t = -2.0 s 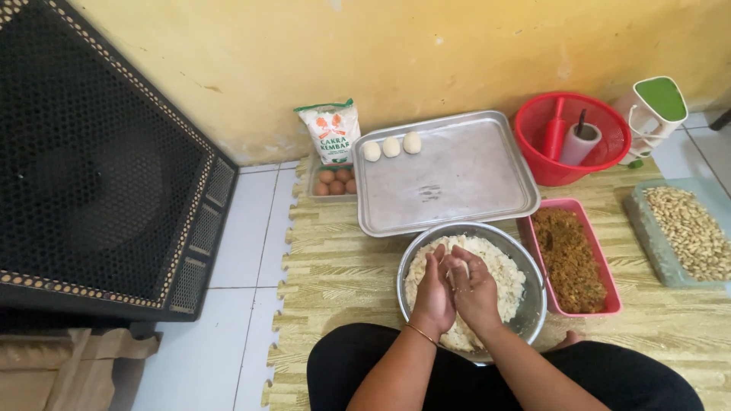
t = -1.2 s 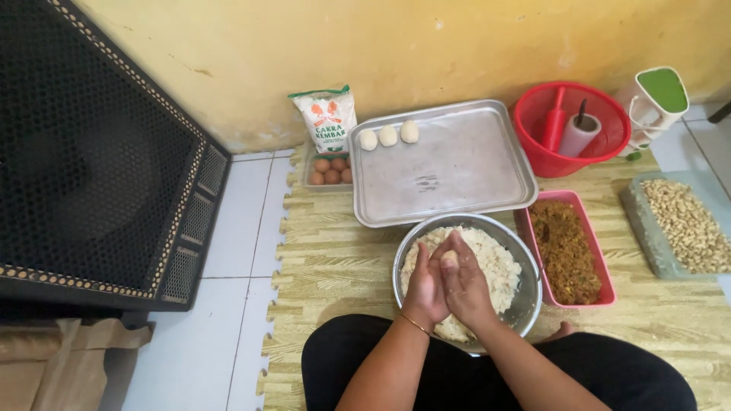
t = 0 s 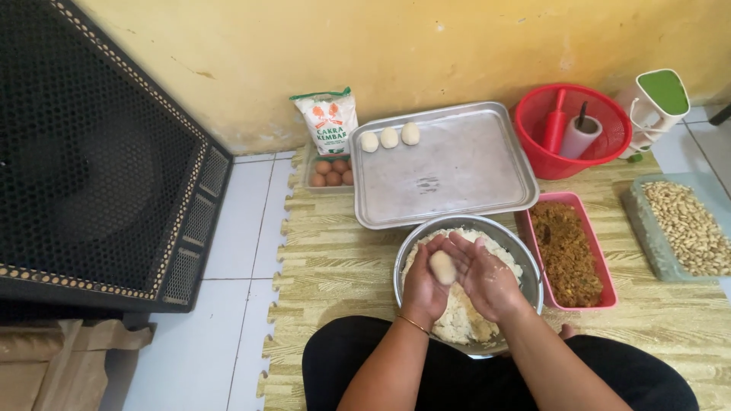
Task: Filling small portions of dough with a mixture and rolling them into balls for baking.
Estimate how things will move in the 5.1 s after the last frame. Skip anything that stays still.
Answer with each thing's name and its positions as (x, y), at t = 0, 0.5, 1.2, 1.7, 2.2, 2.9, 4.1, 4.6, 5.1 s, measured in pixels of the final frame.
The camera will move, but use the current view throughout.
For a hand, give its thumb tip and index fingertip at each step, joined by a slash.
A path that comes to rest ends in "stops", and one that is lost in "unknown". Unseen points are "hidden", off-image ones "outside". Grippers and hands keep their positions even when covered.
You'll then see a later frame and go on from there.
oval white dough ball: (442, 267) (453, 268) (469, 268) (448, 269) (439, 271) (466, 263) (465, 258) (462, 260) (434, 268)
left hand: (418, 244)/(439, 235) (415, 245)/(445, 237) (415, 247)/(441, 238) (415, 244)/(440, 240) (412, 246)/(446, 242) (453, 263)/(458, 238) (478, 277)/(456, 237) (474, 273)/(453, 240) (408, 243)/(434, 238)
right hand: (482, 237)/(451, 232) (430, 278)/(425, 250) (505, 237)/(461, 243) (487, 236)/(446, 233) (460, 268)/(435, 240) (488, 236)/(455, 236) (479, 240)/(458, 236) (479, 239)/(454, 239) (462, 250)/(444, 235)

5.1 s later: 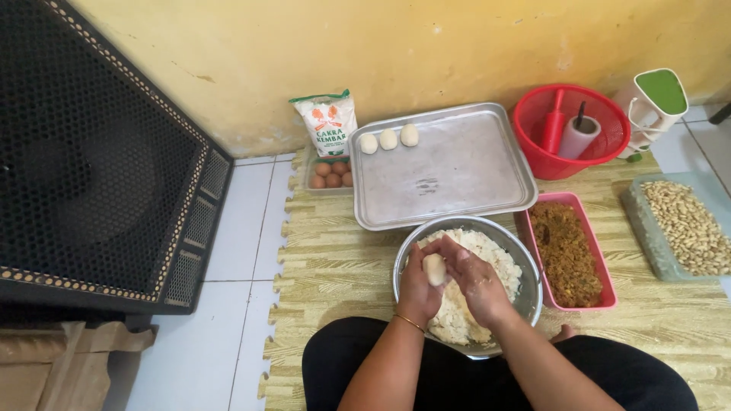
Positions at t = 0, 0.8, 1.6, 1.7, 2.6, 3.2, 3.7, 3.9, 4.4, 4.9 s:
oval white dough ball: (434, 269) (437, 271) (432, 267) (433, 267) (465, 270) (437, 268) (434, 264) (438, 266) (438, 271) (449, 286)
left hand: (409, 245)/(435, 240) (414, 247)/(445, 236) (410, 248)/(429, 244) (412, 247)/(431, 245) (446, 261)/(463, 246) (410, 249)/(434, 238) (410, 249)/(436, 238) (410, 247)/(442, 239) (414, 251)/(440, 242) (426, 246)/(457, 264)
right hand: (463, 251)/(445, 236) (438, 275)/(449, 240) (433, 292)/(437, 261) (432, 290)/(434, 261) (483, 244)/(455, 246) (471, 254)/(450, 241) (440, 289)/(454, 243) (441, 285)/(452, 241) (439, 282)/(442, 252) (452, 259)/(442, 268)

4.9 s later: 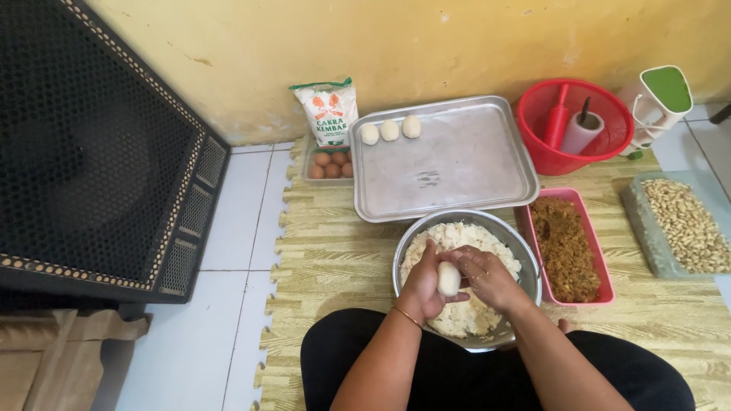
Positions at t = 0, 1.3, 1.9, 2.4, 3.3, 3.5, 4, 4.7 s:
oval white dough ball: (448, 279) (448, 264) (442, 261) (437, 258) (437, 260) (447, 259) (461, 256) (468, 257)
left hand: (425, 238)/(456, 257) (424, 235)/(454, 235) (488, 284)/(480, 246) (411, 240)/(432, 229) (412, 238)/(442, 232) (411, 240)/(433, 225) (437, 247)/(447, 228) (470, 268)/(469, 236)
right hand: (452, 251)/(441, 260) (484, 249)/(456, 235) (487, 234)/(460, 227) (462, 248)/(452, 229) (436, 271)/(442, 233) (455, 253)/(453, 232) (489, 235)/(457, 230) (483, 240)/(466, 247)

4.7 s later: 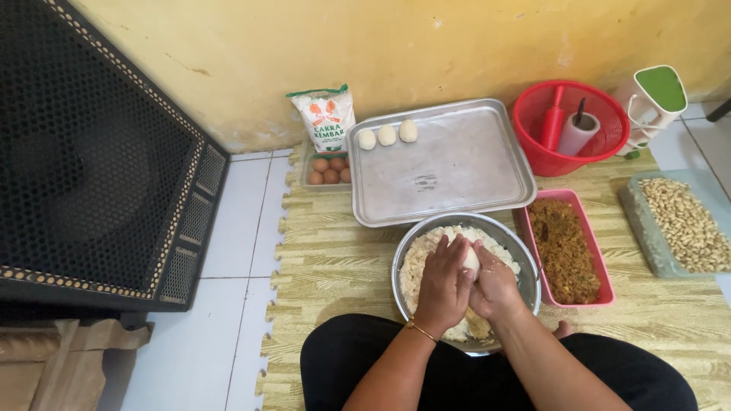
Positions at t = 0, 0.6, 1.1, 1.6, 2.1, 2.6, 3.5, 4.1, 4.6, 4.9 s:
oval white dough ball: (469, 260) (442, 270) (440, 276) (441, 272) (473, 265) (439, 274) (436, 269) (467, 263) (475, 262) (441, 270)
left hand: (472, 272)/(470, 239) (411, 243)/(443, 239) (408, 246)/(444, 241) (413, 241)/(440, 240) (408, 243)/(438, 242) (416, 244)/(443, 246) (413, 247)/(440, 241) (416, 243)/(440, 227) (412, 243)/(439, 237) (413, 242)/(441, 238)
right hand: (485, 243)/(467, 250) (486, 245)/(467, 234) (461, 260)/(439, 242) (453, 254)/(440, 243) (499, 232)/(475, 246) (486, 241)/(457, 245) (454, 262)/(442, 247) (490, 239)/(464, 237) (491, 233)/(474, 241) (468, 250)/(438, 244)

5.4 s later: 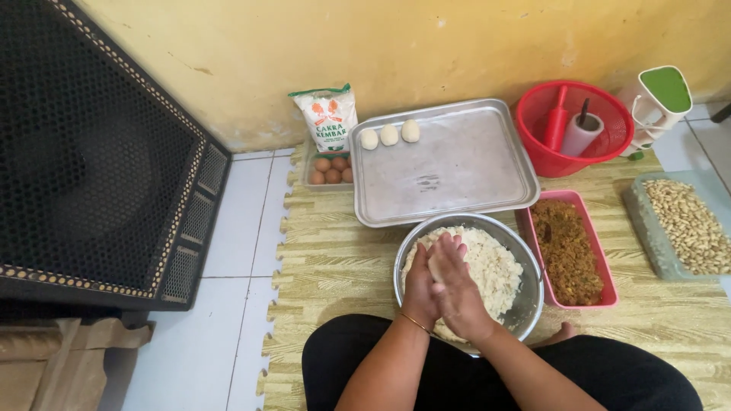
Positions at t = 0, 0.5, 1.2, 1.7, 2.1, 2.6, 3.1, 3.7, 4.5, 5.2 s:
oval white dough ball: (437, 267) (438, 267) (443, 270) (446, 271) (474, 261) (464, 262) (446, 274) (447, 270) (471, 264) (466, 261)
left hand: (418, 241)/(444, 233) (416, 244)/(449, 239) (420, 247)/(449, 238) (417, 244)/(450, 237) (406, 243)/(432, 233) (414, 244)/(441, 239) (434, 250)/(452, 252) (426, 246)/(449, 244) (415, 243)/(434, 243) (475, 273)/(464, 249)
right hand: (436, 284)/(434, 242) (435, 277)/(437, 245) (422, 292)/(430, 251) (458, 261)/(456, 238) (498, 233)/(464, 233) (505, 233)/(463, 233) (497, 234)/(477, 233) (471, 243)/(465, 238) (474, 243)/(463, 238) (477, 242)/(461, 238)

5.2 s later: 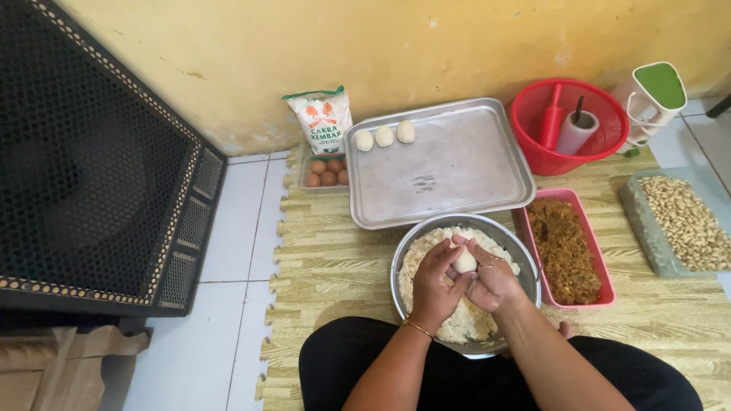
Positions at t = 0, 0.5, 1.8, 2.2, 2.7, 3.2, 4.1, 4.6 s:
oval white dough ball: (464, 260) (463, 259) (468, 260) (462, 256) (459, 260) (471, 253) (451, 225) (386, 179)
left hand: (474, 273)/(462, 249) (474, 270)/(458, 243) (434, 249)/(440, 243) (451, 259)/(447, 249) (446, 260)/(447, 250) (439, 253)/(435, 247) (445, 255)/(450, 253) (446, 245)/(454, 243)
right hand: (475, 240)/(459, 237) (476, 241)/(457, 235) (491, 230)/(467, 233) (454, 253)/(466, 235) (464, 244)/(458, 234) (487, 230)/(466, 226) (461, 218)/(449, 203) (387, 176)/(384, 165)

